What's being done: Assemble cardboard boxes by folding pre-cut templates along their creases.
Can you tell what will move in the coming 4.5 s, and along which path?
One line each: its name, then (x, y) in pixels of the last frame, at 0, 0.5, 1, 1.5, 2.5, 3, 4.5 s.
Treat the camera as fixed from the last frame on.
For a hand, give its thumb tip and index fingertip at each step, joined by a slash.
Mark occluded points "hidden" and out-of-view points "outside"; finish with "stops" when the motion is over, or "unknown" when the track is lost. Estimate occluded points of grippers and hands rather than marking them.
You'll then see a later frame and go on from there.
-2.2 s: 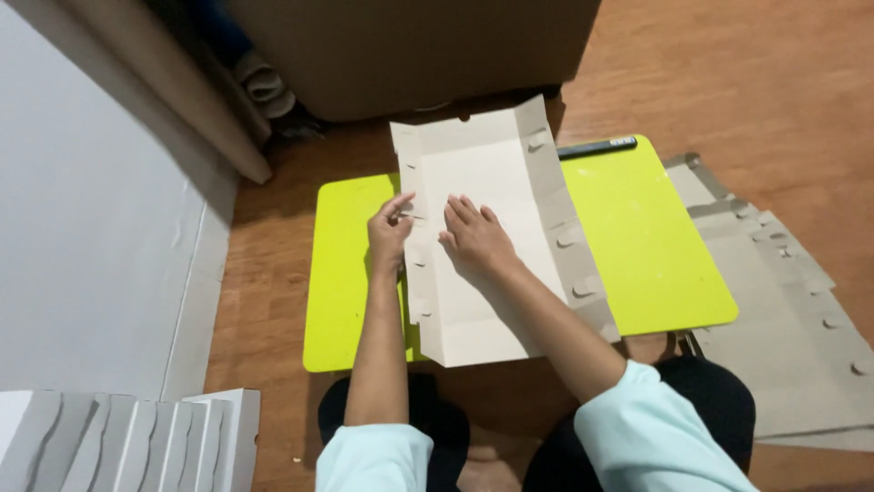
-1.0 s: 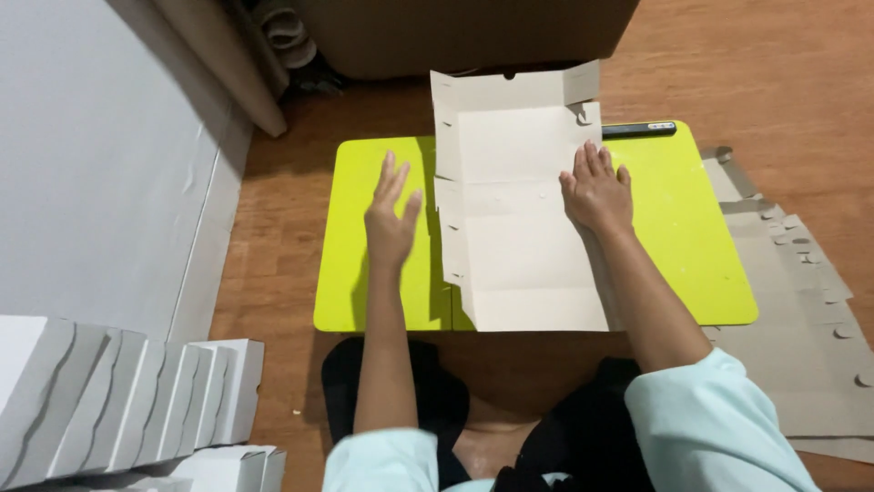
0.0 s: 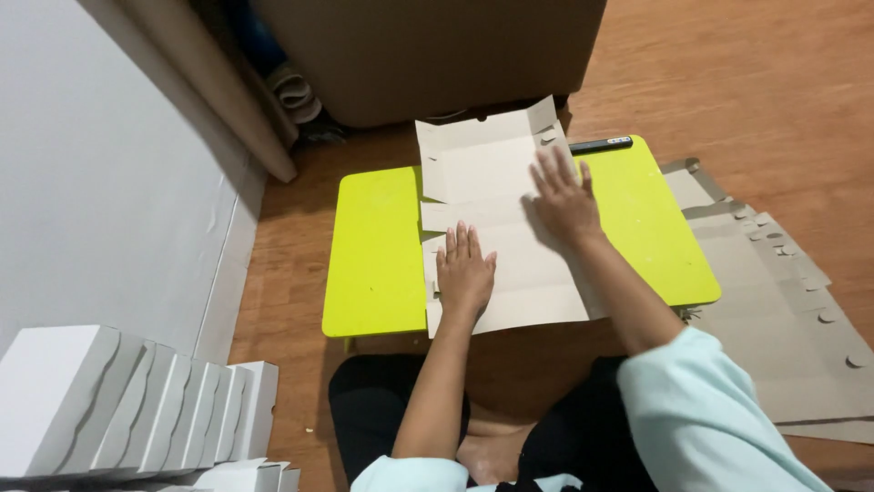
white and tan cardboard box template: (498, 219) (508, 245) (500, 254) (491, 248) (489, 246) (492, 223) (492, 223)
left hand: (495, 253)/(472, 232) (469, 282)/(471, 266) (394, 343)/(418, 317) (409, 357)/(418, 317) (431, 362)/(423, 330) (438, 324)/(438, 299) (435, 298)/(425, 299)
right hand: (534, 198)/(527, 164) (560, 327)/(550, 296) (575, 396)/(553, 315) (574, 390)/(541, 304) (599, 332)/(573, 325) (591, 287)/(580, 284) (574, 271)/(582, 268)

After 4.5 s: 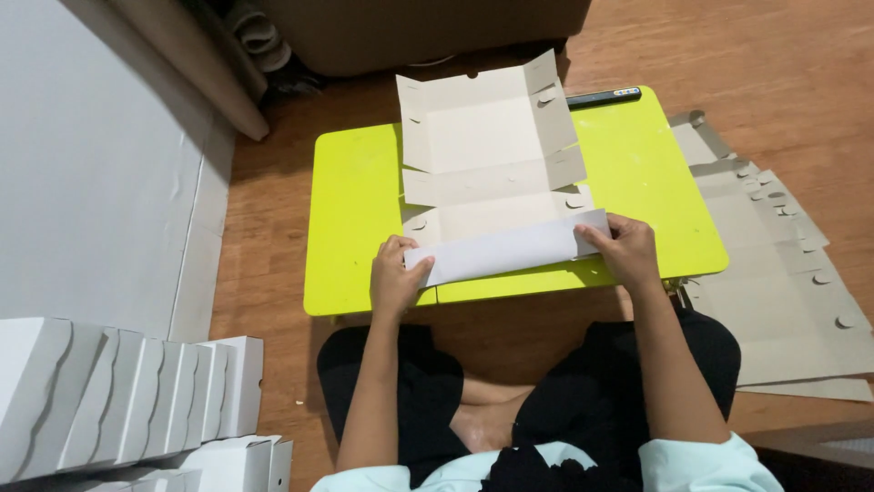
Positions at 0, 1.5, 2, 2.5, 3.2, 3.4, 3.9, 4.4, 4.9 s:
white and tan cardboard box template: (492, 178) (492, 176) (484, 179) (481, 178) (481, 178) (479, 177) (495, 197) (499, 209) (492, 211)
left hand: (432, 259)/(421, 260) (516, 301)/(512, 262) (443, 308)/(457, 268) (444, 305)/(450, 269) (448, 308)/(449, 271) (441, 303)/(450, 268) (455, 301)/(466, 282) (476, 307)/(481, 299) (439, 308)/(447, 299)
right hand: (576, 229)/(584, 225) (490, 310)/(507, 252) (482, 307)/(509, 250) (511, 308)/(532, 252) (489, 307)/(503, 248) (552, 283)/(569, 231) (555, 314)/(554, 272) (521, 303)/(514, 301) (584, 295)/(580, 298)

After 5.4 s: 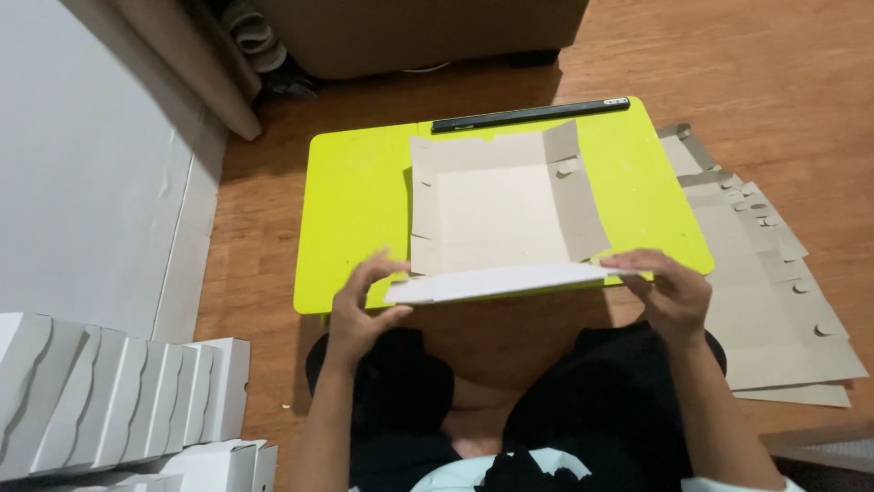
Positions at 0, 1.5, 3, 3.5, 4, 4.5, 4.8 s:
white and tan cardboard box template: (503, 227) (507, 205) (498, 207) (497, 211) (499, 208) (507, 214) (507, 213)
left hand: (415, 307)/(397, 270) (428, 258)/(419, 255) (418, 188)/(415, 206) (424, 205)/(407, 215) (426, 212)/(420, 206) (411, 209)/(414, 223) (410, 212)/(412, 228)
right hand: (616, 273)/(619, 269) (640, 208)/(591, 208) (589, 210)/(584, 184) (587, 207)/(578, 189) (581, 213)/(577, 186) (594, 224)/(585, 217) (609, 217)/(582, 192)

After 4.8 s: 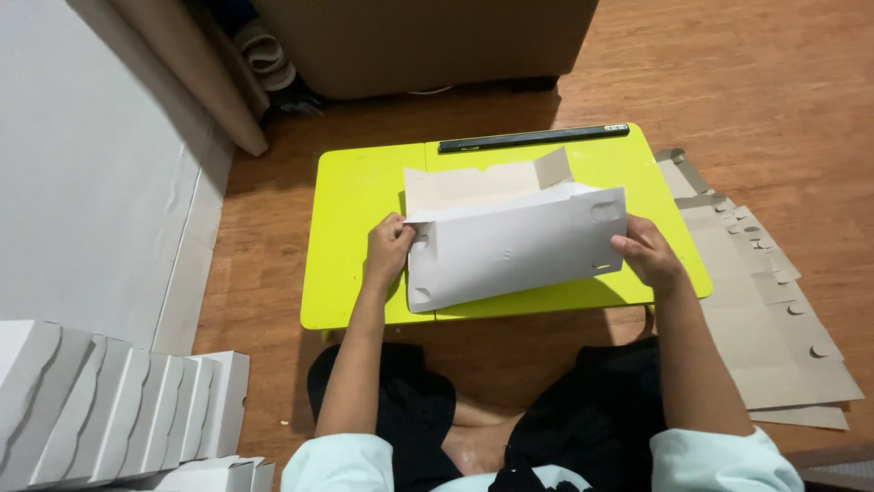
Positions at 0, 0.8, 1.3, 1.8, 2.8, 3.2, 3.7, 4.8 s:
white and tan cardboard box template: (508, 232) (509, 241) (509, 242) (510, 243) (507, 253) (520, 254) (520, 249) (509, 247)
left hand: (413, 229)/(413, 246) (414, 226)/(420, 227) (420, 233)/(422, 225) (428, 245)/(423, 236) (543, 315)/(538, 271) (520, 312)/(533, 277) (479, 310)/(467, 275) (466, 310)/(457, 272)
right hand: (607, 238)/(581, 214) (592, 254)/(583, 239) (585, 258)/(584, 246) (590, 243)/(591, 207) (587, 274)/(592, 227) (494, 293)/(495, 255) (499, 288)/(495, 254) (510, 343)/(512, 303)

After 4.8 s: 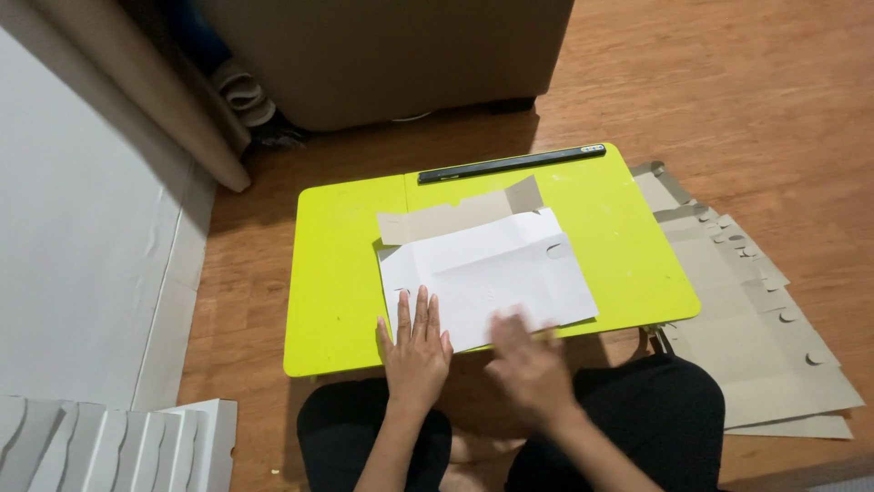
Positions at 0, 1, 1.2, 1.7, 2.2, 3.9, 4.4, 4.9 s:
white and tan cardboard box template: (481, 268) (481, 268) (486, 269) (479, 267) (481, 265) (441, 286) stops
left hand: (447, 333)/(435, 295) (552, 362)/(540, 312) (528, 374)/(509, 321) (462, 384)/(444, 338) (449, 380)/(444, 339) (458, 89)/(483, 45) (519, 392)/(535, 367) unknown
right hand: (492, 364)/(491, 324) (578, 326)/(576, 301) (581, 327)/(579, 302) (577, 325)/(575, 303) (461, 373)/(454, 347) (568, 330)/(556, 311) stops

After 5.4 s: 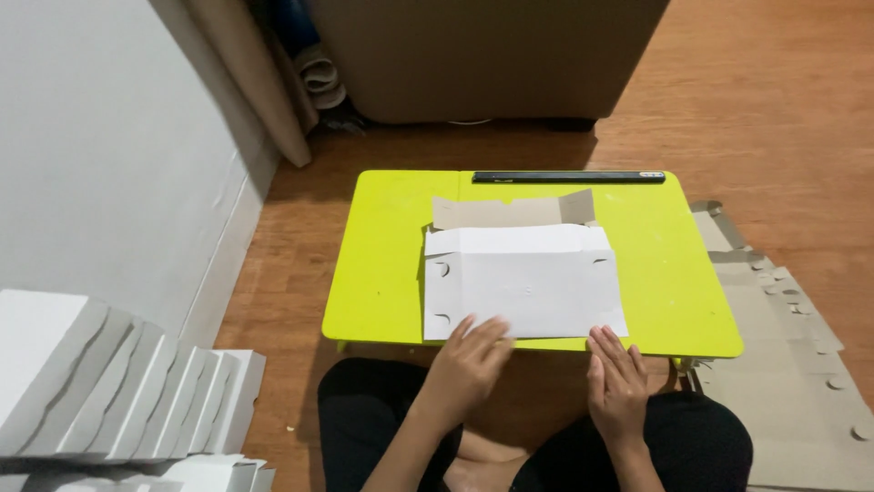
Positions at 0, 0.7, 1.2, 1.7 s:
left hand: (500, 360)/(514, 343) (463, 372)/(481, 353) (463, 364)/(477, 346) (456, 369)/(475, 349)
right hand: (597, 360)/(587, 338) (511, 374)/(507, 344) (537, 361)/(541, 341) (540, 367)/(530, 349)

